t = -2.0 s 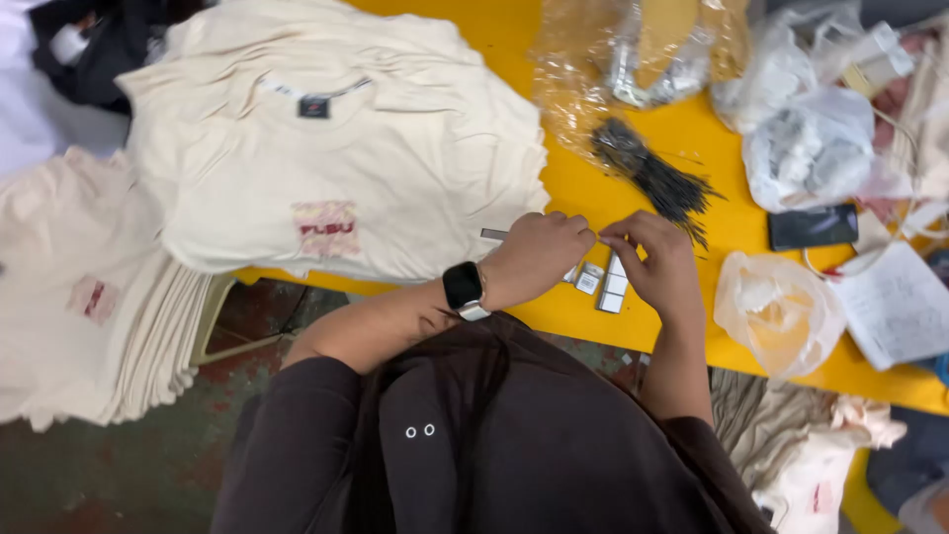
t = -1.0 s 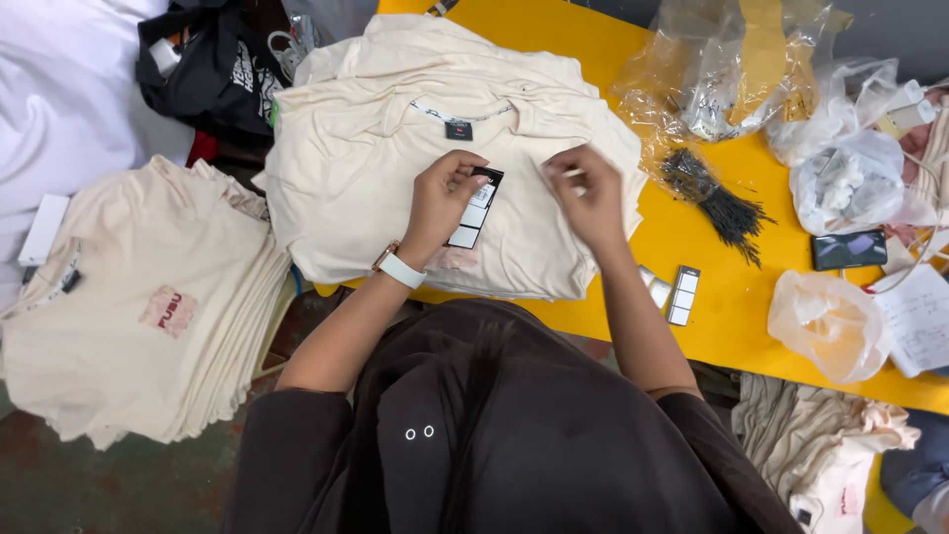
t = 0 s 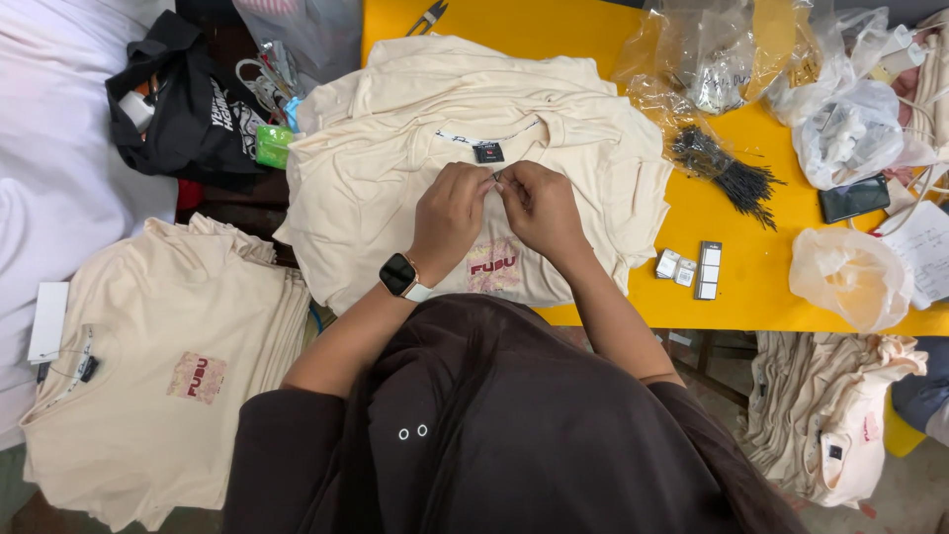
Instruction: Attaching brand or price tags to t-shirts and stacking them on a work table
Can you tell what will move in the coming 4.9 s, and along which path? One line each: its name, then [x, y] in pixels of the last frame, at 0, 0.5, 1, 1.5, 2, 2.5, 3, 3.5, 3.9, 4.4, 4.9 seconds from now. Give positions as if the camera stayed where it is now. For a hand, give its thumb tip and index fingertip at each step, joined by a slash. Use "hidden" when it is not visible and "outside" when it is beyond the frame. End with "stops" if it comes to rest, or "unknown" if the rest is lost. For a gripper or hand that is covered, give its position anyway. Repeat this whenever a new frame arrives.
black and white hang tags with string: [491, 185] [493, 188] [443, 193] [490, 240] [490, 240] [490, 240] [520, 211] hidden hidden hidden hidden
left hand: [488, 179]/[487, 179] [486, 193]/[497, 198] [498, 207]/[503, 206] [489, 181]/[486, 162] [490, 150]/[491, 154] [501, 166]/[496, 165] [506, 242]/[515, 244] [520, 234]/[531, 238] [532, 222]/[529, 232] [538, 216]/[536, 229] [540, 218]/[535, 232]
right hand: [500, 186]/[503, 186] [506, 191]/[506, 194] [502, 193]/[496, 181] [532, 141]/[528, 134] [508, 150]/[507, 131] [521, 160]/[514, 126] [516, 144]/[504, 141] [510, 149]/[508, 148] [507, 156]/[500, 141] [519, 141]/[510, 143] [502, 144]/[504, 144]

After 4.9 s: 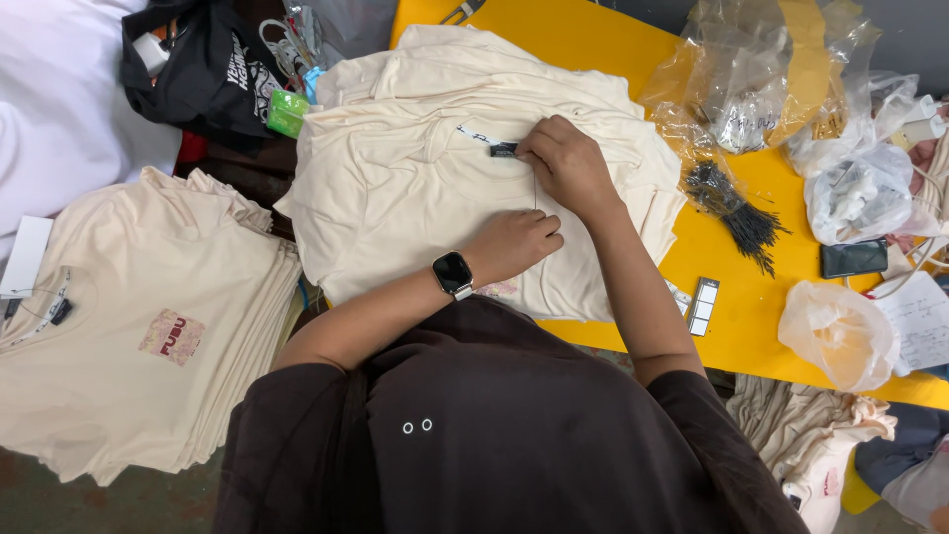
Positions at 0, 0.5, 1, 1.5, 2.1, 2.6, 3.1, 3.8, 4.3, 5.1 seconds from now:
left hand: [548, 234]/[541, 247] [545, 233]/[541, 244] [546, 233]/[545, 242] [551, 231]/[546, 242] [547, 231]/[552, 237] [545, 226]/[552, 229] [542, 229]/[539, 236] [544, 225]/[537, 234] [541, 224]/[543, 229] [528, 220]/[528, 221]
right hand: [522, 154]/[525, 154] [509, 173]/[520, 146] [532, 159]/[529, 158] [506, 163]/[518, 154] [528, 167]/[508, 128] [492, 171]/[500, 140] [458, 140]/[467, 139] [489, 143]/[495, 147] [532, 160]/[535, 139] [521, 164]/[522, 157]

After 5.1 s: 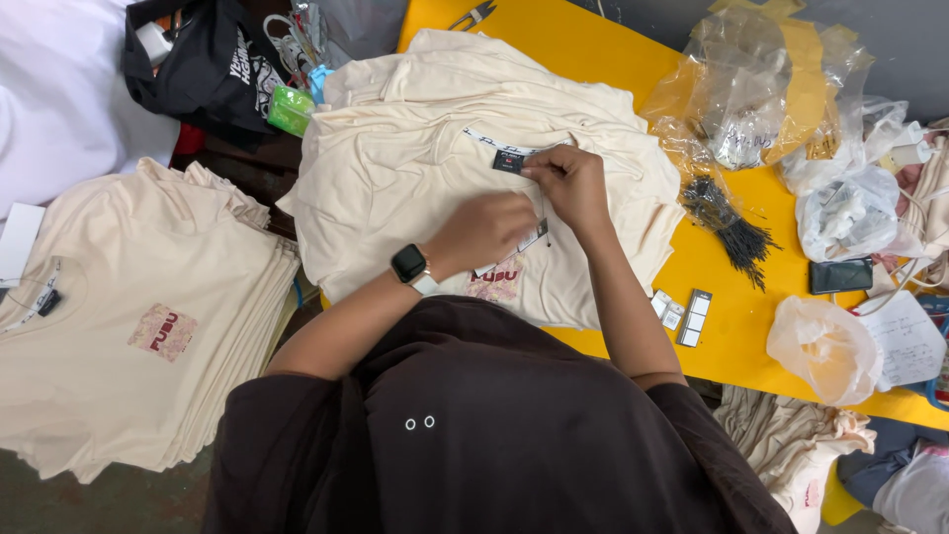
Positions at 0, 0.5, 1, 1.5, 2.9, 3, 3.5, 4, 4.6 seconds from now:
black and white hang tags with string: [529, 236] [507, 247] stops
left hand: [532, 226]/[532, 227] [517, 167]/[512, 170] [494, 168]/[502, 159] [486, 162]/[494, 156] [493, 168]/[497, 159] stops
right hand: [526, 170]/[527, 163] [519, 178]/[530, 150] [516, 176]/[513, 148] [518, 178]/[518, 164] [524, 173]/[530, 162] stops

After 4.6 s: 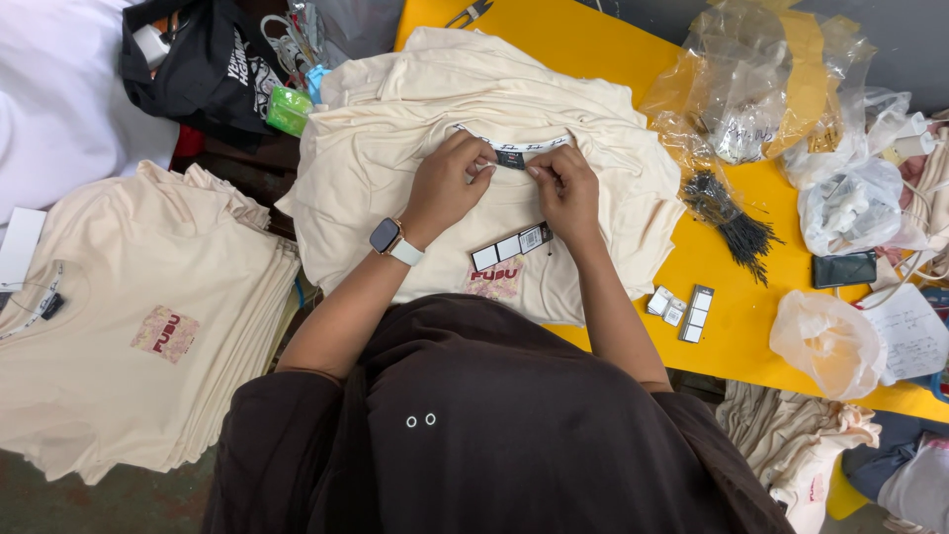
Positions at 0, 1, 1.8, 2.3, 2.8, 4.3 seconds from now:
black and white hang tags with string: [510, 246] [510, 246] [510, 246] [510, 246] [510, 246] [481, 224]
left hand: [490, 173]/[494, 161] [494, 162]/[503, 156] [495, 174]/[506, 145] [488, 179]/[507, 140] [485, 163]/[497, 154] [482, 168]/[477, 161]
right hand: [529, 164]/[527, 165] [518, 167]/[521, 171] [525, 169]/[521, 172] [530, 152]/[530, 155] [519, 150]/[519, 147] [486, 160]/[484, 162]

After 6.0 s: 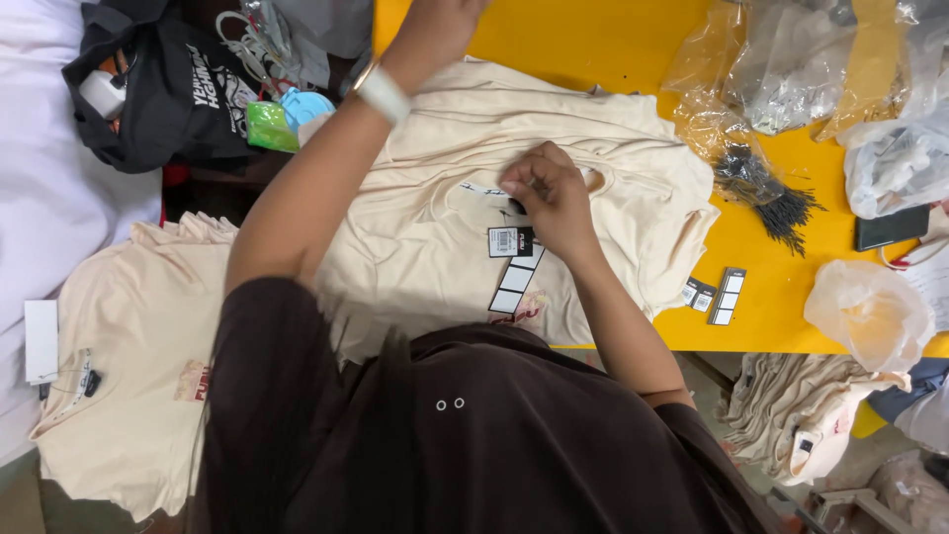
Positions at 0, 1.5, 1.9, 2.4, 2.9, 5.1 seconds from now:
cream FUBU t-shirt: [507, 255] [507, 255] [507, 255] [507, 255] [507, 255] [399, 516]
black thread snips: hidden [416, 45] [510, 161] [510, 162] [490, 42] hidden
left hand: [491, 4]/[487, 3] [431, 69]/[421, 48] [506, 171]/[518, 152] [507, 174]/[515, 158] [482, 65]/[481, 65] outside
right hand: [502, 181]/[505, 182] [570, 186]/[569, 187] [522, 188]/[531, 174] [521, 187]/[530, 175] [603, 188]/[619, 173] [551, 404]/[528, 377]

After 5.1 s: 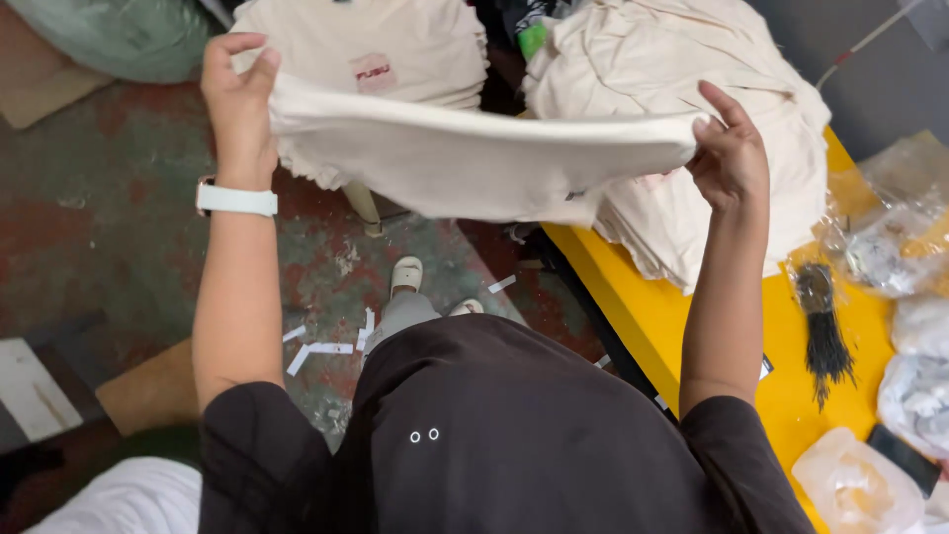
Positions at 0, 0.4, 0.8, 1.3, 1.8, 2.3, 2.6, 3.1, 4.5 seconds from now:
cream FUBU t-shirt: [477, 156] [413, 132] [409, 251] [350, 125] outside [362, 49] stops
cream FUBU t-shirt: [690, 133] [690, 133] [690, 133] [690, 133] [690, 133] [690, 133] [690, 133] [675, 137] [688, 111]
left hand: [284, 58]/[269, 42] [232, 174]/[217, 161] [258, 294]/[255, 275] [158, 79]/[156, 69] [217, 90]/[224, 83] [373, 122]/[376, 114] [572, 107]/[579, 110] [677, 92]/[674, 72] [604, 90]/[644, 69]
right hand: [693, 123]/[700, 89] [558, 199]/[554, 188] [545, 206]/[514, 182] [497, 0]/outside outside [457, 132]/[461, 124] [565, 165]/[579, 162] [752, 187]/[755, 174] [728, 323]/[763, 324]

